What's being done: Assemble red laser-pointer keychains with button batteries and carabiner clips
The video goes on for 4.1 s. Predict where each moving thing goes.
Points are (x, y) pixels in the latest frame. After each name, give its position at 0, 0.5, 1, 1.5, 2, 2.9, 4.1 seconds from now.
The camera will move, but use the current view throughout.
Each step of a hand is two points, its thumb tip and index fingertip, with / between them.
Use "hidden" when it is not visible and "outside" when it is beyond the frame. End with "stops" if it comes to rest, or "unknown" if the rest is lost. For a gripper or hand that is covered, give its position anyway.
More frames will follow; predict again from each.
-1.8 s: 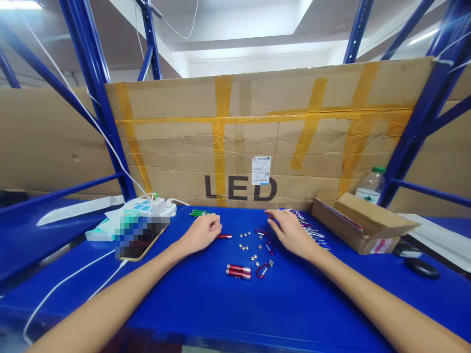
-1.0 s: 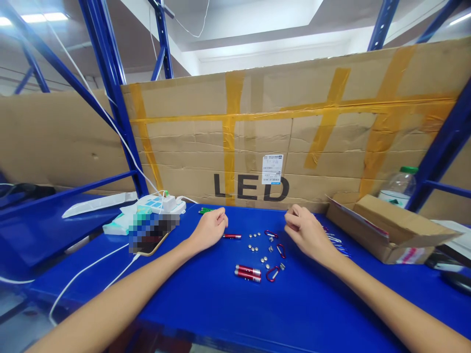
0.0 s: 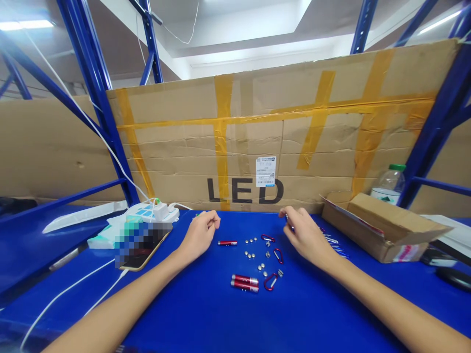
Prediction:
left hand: (211, 225)/(214, 229) (206, 231)/(212, 234) (206, 233)/(210, 237) (207, 234)/(213, 238) (213, 234)/(223, 238) (214, 233)/(226, 238) (222, 224)/(228, 219)
right hand: (287, 223)/(279, 221) (292, 224)/(282, 223) (293, 228)/(286, 229) (296, 229)/(292, 233) (288, 226)/(280, 226) (295, 235)/(283, 234) (290, 235)/(276, 227)

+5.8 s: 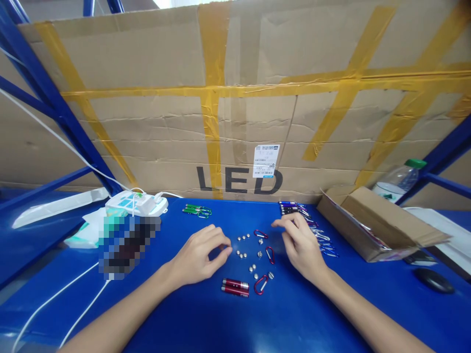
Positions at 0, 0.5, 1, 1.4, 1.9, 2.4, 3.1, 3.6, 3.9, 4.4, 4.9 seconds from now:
red laser pointer body: (236, 283) (236, 283) (236, 284) (231, 272) (228, 264) stops
left hand: (229, 247)/(230, 249) (247, 299)/(234, 279) (243, 307)/(236, 282) (239, 285)/(231, 270) (237, 275)/(229, 263) (238, 277)/(231, 266) (240, 282)/(235, 272) stops
right hand: (287, 227)/(271, 227) (281, 233)/(266, 230) (279, 235)/(262, 231) (277, 238)/(264, 237) (255, 279)/(260, 274) (254, 276)/(263, 275) (254, 278)/(262, 282) (253, 280)/(264, 282) (254, 278)/(263, 283) (257, 279)/(265, 285) (257, 277)/(264, 281)

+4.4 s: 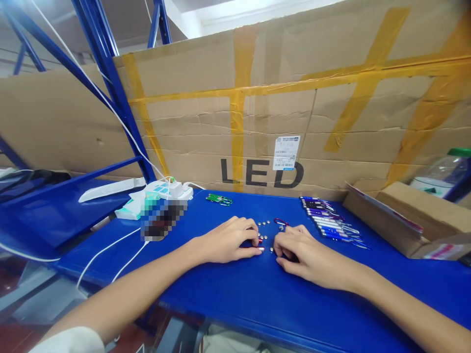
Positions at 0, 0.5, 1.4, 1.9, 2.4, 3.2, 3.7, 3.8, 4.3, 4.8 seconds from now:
red laser pointer body: (249, 241) (250, 242) (251, 245) (251, 244) (250, 244) (254, 234) (254, 233) (253, 233) (252, 230) (255, 229)
left hand: (261, 254)/(255, 249) (262, 255)/(256, 250) (264, 259)/(258, 253) (264, 258)/(259, 253) (263, 255)/(258, 252) (264, 241)/(263, 239) (264, 239)/(264, 237) (264, 239)/(265, 236) (262, 238)/(265, 232) (262, 236)/(267, 230)
right hand: (277, 257)/(286, 263) (277, 257)/(284, 262) (281, 253)/(285, 258) (282, 254)/(284, 259) (279, 245)/(274, 250) (278, 242)/(276, 245) (281, 237)/(281, 241) (280, 240)/(280, 243) (278, 237)/(274, 237) (278, 235)/(272, 233)

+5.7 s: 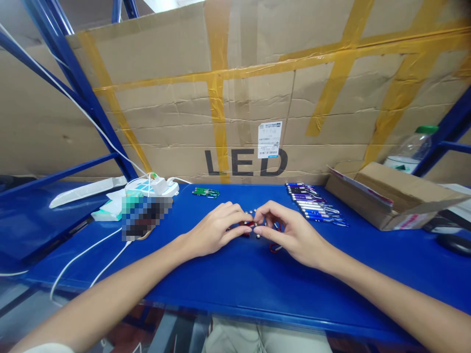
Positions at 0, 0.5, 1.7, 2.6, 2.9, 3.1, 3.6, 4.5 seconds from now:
left hand: (249, 229)/(254, 224) (250, 232)/(253, 226) (248, 226)/(253, 217) (245, 225)/(251, 217) (249, 225)/(248, 221) (252, 228)/(252, 222) (255, 241)/(253, 234) (257, 245)/(255, 237)
right hand: (255, 227)/(256, 224) (255, 228)/(259, 227) (263, 220)/(260, 223) (264, 244)/(270, 246) (272, 248)/(268, 250) (269, 249)/(268, 250) (269, 248)/(269, 247) (259, 227)/(262, 228)

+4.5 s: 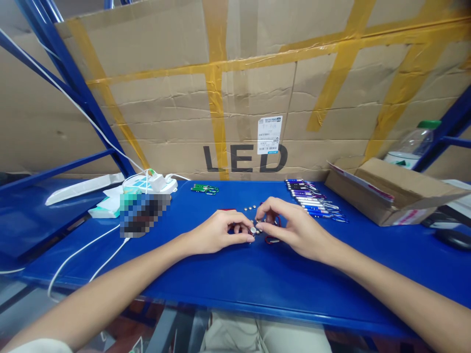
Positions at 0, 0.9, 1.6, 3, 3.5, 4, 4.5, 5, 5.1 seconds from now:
left hand: (256, 241)/(255, 233) (260, 244)/(248, 239) (258, 240)/(252, 235) (251, 226)/(250, 221) (252, 227)/(250, 223) (254, 230)/(251, 226) stops
right hand: (258, 223)/(261, 224) (251, 230)/(248, 233) (253, 230)/(253, 231) (258, 233)/(257, 232) (260, 235)/(263, 237) (260, 232)/(269, 238) stops

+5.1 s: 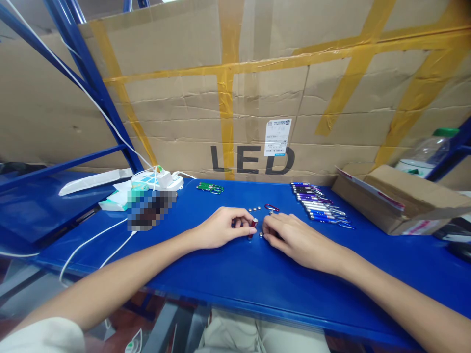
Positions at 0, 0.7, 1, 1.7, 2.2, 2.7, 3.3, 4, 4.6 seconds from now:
red laser pointer body: (249, 224) (249, 225) (250, 225) (251, 225) (250, 226) (250, 228) (248, 227) (250, 228) (246, 214)
left hand: (258, 231)/(255, 227) (259, 233)/(256, 229) (259, 233)/(256, 229) (259, 233)/(256, 230) (259, 235)/(258, 230) (260, 238)/(257, 236) (258, 235)/(257, 237) (259, 233)/(262, 232) (256, 221)/(255, 218)
right hand: (266, 233)/(272, 241) (270, 236)/(270, 241) (267, 236)/(270, 241) (271, 236)/(271, 239) (264, 222)/(265, 227) (268, 228)/(257, 226) (263, 230)/(254, 233) (265, 227)/(265, 237) (260, 234)/(261, 225)

